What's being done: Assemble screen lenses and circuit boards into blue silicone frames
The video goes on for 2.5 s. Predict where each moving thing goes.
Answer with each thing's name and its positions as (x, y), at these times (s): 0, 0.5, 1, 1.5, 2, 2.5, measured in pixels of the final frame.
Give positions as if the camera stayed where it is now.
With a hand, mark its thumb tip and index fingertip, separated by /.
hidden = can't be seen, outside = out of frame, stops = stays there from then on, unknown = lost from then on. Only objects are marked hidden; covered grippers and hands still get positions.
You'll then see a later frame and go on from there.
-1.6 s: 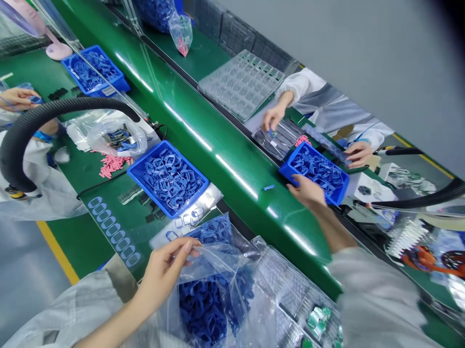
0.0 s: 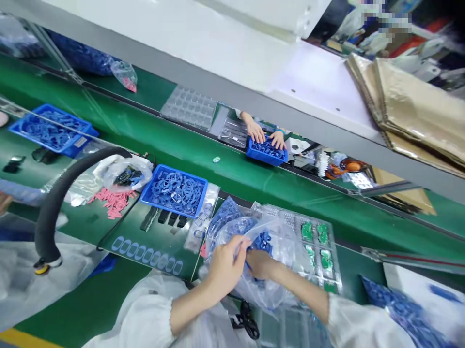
clear plastic bag of blue frames: (258, 259) (261, 272) (263, 270) (273, 266) (263, 257) (262, 249)
handful of blue silicone frames: hidden hidden hidden hidden (248, 256) (271, 251)
left hand: (247, 245)/(255, 241) (242, 248)/(253, 244) (232, 242)/(240, 239) (239, 235)/(242, 233) (234, 221)/(234, 220) (236, 212)/(235, 214)

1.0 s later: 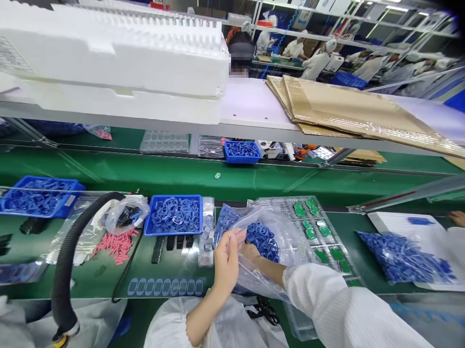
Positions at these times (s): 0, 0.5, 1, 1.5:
clear plastic bag of blue frames: (265, 247) (273, 242) (264, 239) (262, 233)
handful of blue silicone frames: hidden hidden (257, 249) (271, 233)
left hand: (235, 235)/(242, 231) (239, 228)/(242, 227) (232, 219)/(233, 219) (231, 212)/(232, 214)

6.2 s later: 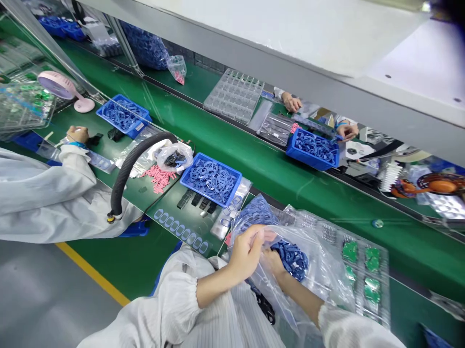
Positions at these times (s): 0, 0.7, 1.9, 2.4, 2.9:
handful of blue silicone frames: hidden (298, 265) hidden (274, 182) (209, 179)
left hand: (264, 232)/(274, 232) (260, 231)/(263, 211) (217, 188)/(210, 171) (214, 186)/(209, 169) (217, 193)/(196, 171)
right hand: (253, 256)/(251, 250) (299, 272)/(288, 251) unknown

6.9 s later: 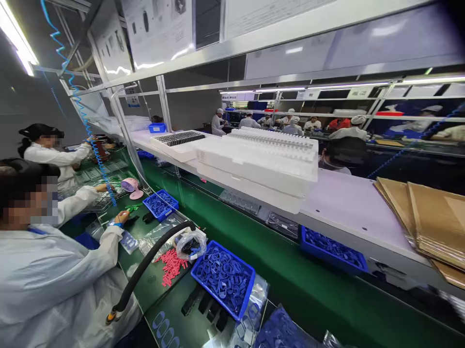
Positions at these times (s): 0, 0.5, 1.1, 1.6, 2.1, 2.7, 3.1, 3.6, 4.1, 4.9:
handful of blue silicone frames: hidden hidden outside outside (266, 338) (225, 268) hidden hidden hidden hidden

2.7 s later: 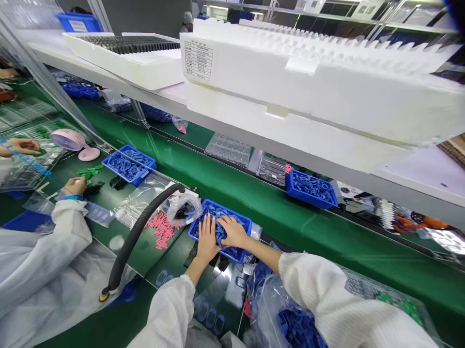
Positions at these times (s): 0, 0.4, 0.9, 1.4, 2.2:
left hand: (228, 237)/(218, 218) (226, 236)/(215, 218) (235, 247)/(229, 224) (237, 251)/(232, 222) (219, 300)/(223, 290)
right hand: (219, 235)/(217, 222) (225, 237)/(221, 220) (253, 249)/(248, 236) outside/(368, 298) outside

